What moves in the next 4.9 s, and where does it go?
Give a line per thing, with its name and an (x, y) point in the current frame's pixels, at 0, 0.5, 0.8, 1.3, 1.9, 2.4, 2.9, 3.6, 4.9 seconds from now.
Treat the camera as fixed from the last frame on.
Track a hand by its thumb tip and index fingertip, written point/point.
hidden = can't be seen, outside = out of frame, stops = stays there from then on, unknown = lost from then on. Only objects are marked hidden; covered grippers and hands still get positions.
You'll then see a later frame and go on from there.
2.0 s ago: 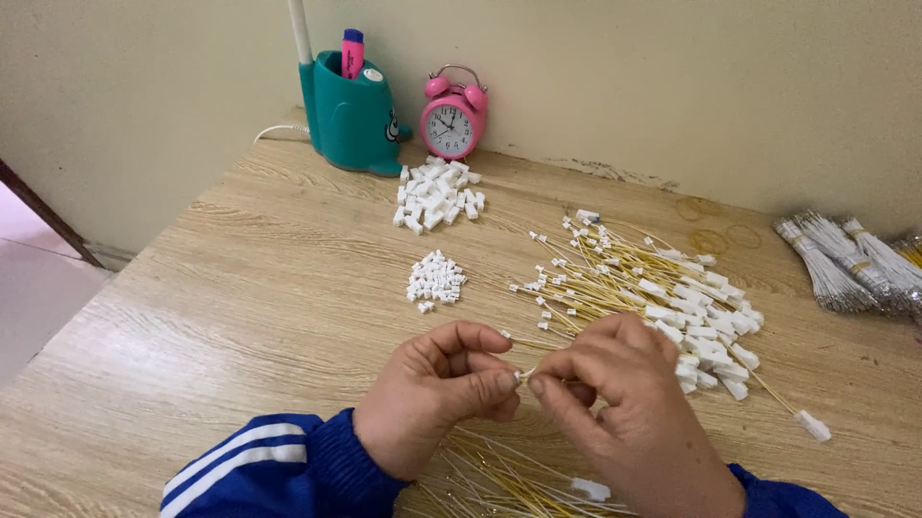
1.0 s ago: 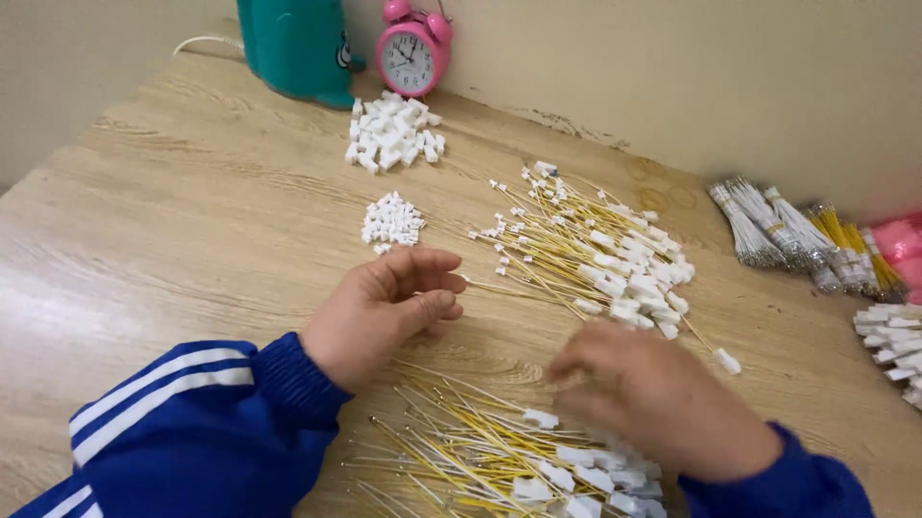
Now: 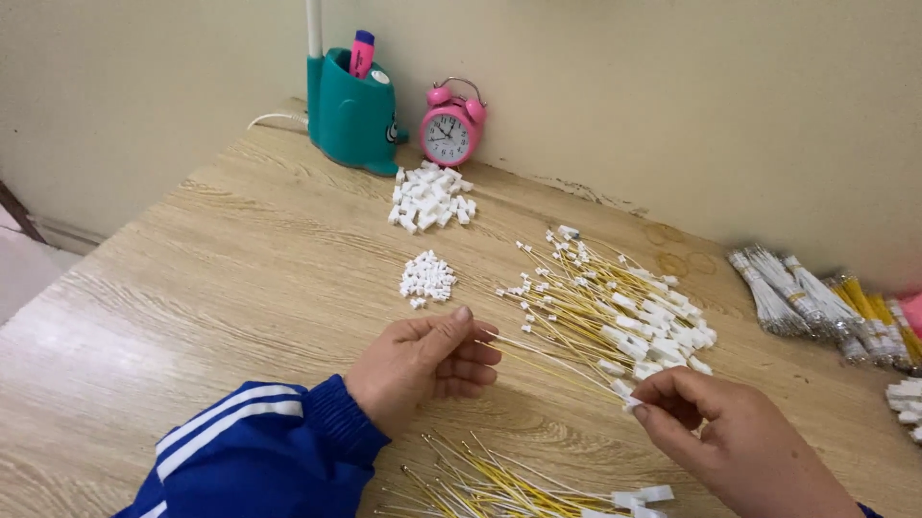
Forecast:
yellow and white wire pair with white plug: (559, 370) (558, 376) (547, 375) (517, 364) (543, 390) (545, 397) (550, 390) stops
small white connector housing: (418, 302) (418, 302) (418, 302) (418, 302) (419, 301) (423, 303) (487, 352) (493, 357) (498, 364)
left hand: (465, 309)/(493, 336) (482, 337)/(486, 343) (481, 334)/(481, 344) (492, 358)/(497, 369) (416, 302)/(416, 296) (415, 309)/(409, 308) (485, 353)/(481, 347) (484, 357)/(488, 344) (489, 365)/(493, 341)
right hand: (639, 415)/(637, 419) (630, 421)/(630, 425) (605, 415)/(599, 421) (502, 370)/(498, 380) (509, 373)/(507, 381) (508, 383)/(510, 386) (519, 375)/(517, 383) (520, 372)/(520, 389) (525, 369)/(526, 384)

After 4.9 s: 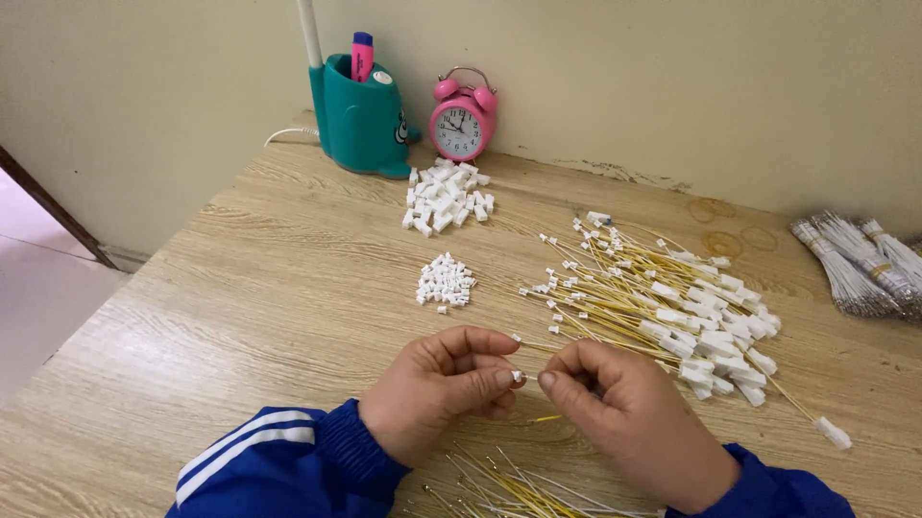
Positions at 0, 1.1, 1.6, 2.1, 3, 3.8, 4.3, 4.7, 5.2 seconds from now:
yellow and white wire pair with white plug: (583, 403) (582, 403) (560, 380) (550, 377) (569, 378) (564, 380) (566, 384) (623, 328) (628, 343)
small white connector housing: (517, 376) (520, 380) (504, 361) (501, 351) (514, 369) (518, 379) (521, 377) (545, 366) (573, 353)
left hand: (507, 378)/(511, 350) (512, 382)/(514, 348) (496, 360)/(497, 339) (492, 351)/(488, 328) (503, 373)/(507, 336) (510, 380)/(513, 343) (512, 378)/(515, 343) (489, 361)/(490, 326) (522, 410)/(530, 382)
right hand: (546, 381)/(549, 397) (538, 380)/(537, 393) (544, 396)/(535, 397) (506, 450)/(505, 456) (551, 382)/(552, 389) (552, 385)/(559, 394) (543, 384)/(548, 391) (616, 341)/(617, 333) (666, 512)/(664, 496)

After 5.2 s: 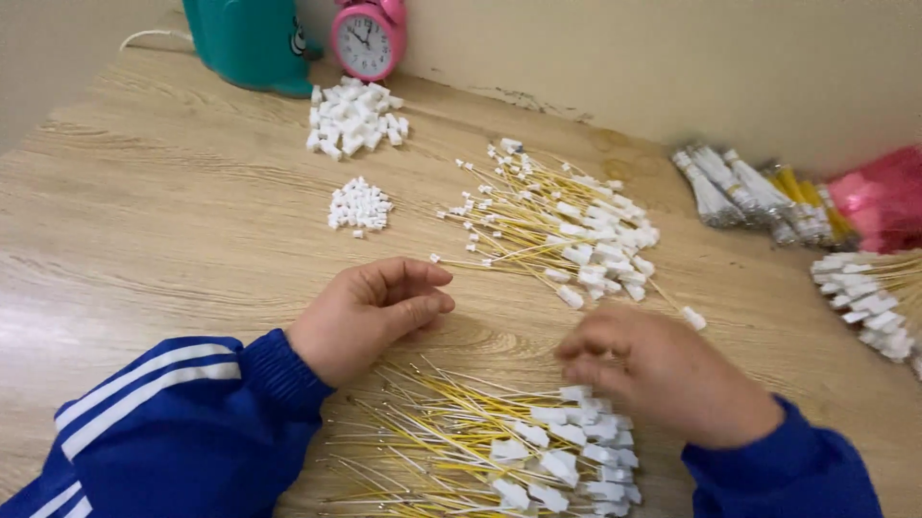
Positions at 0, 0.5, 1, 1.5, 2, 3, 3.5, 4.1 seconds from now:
yellow and white wire pair with white plug: (501, 394) (517, 390) (580, 375) (618, 287) (511, 260) (496, 253) (479, 284) (481, 280)
left hand: (441, 308)/(448, 284) (446, 314)/(454, 294) (447, 306)/(457, 297) (462, 347)/(467, 352) (420, 281)/(436, 255) (388, 226)/(417, 263) (404, 253)/(411, 260) (400, 259)/(399, 242)
right hand: (564, 376)/(563, 365) (619, 393)/(587, 374) (674, 382)/(668, 374) (730, 302)/(737, 281) (597, 266)/(600, 236) (583, 278)/(575, 267) (569, 323)/(547, 321) (575, 327)/(553, 315)

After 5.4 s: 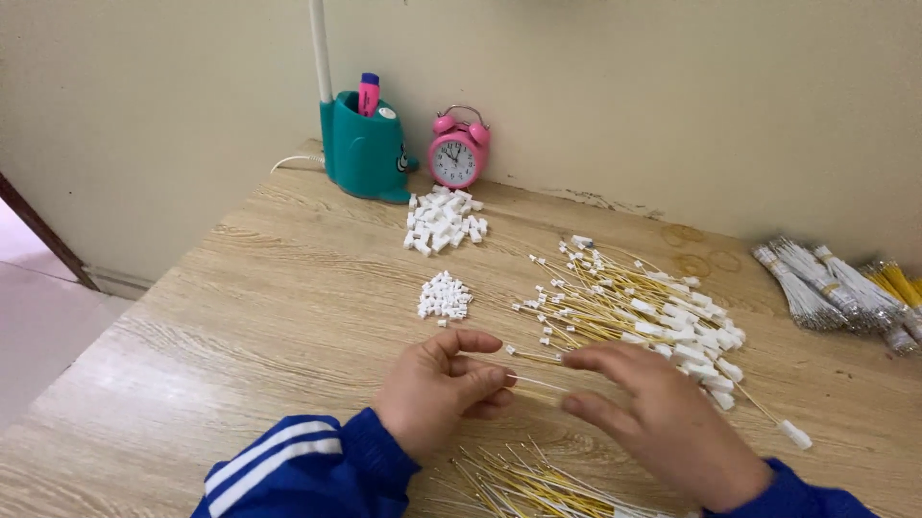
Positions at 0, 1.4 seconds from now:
yellow and white wire pair with white plug: (559, 394) (564, 437)
left hand: (505, 373)/(493, 349) (447, 323)/(440, 327)
right hand: (562, 402)/(562, 365) (528, 401)/(532, 413)

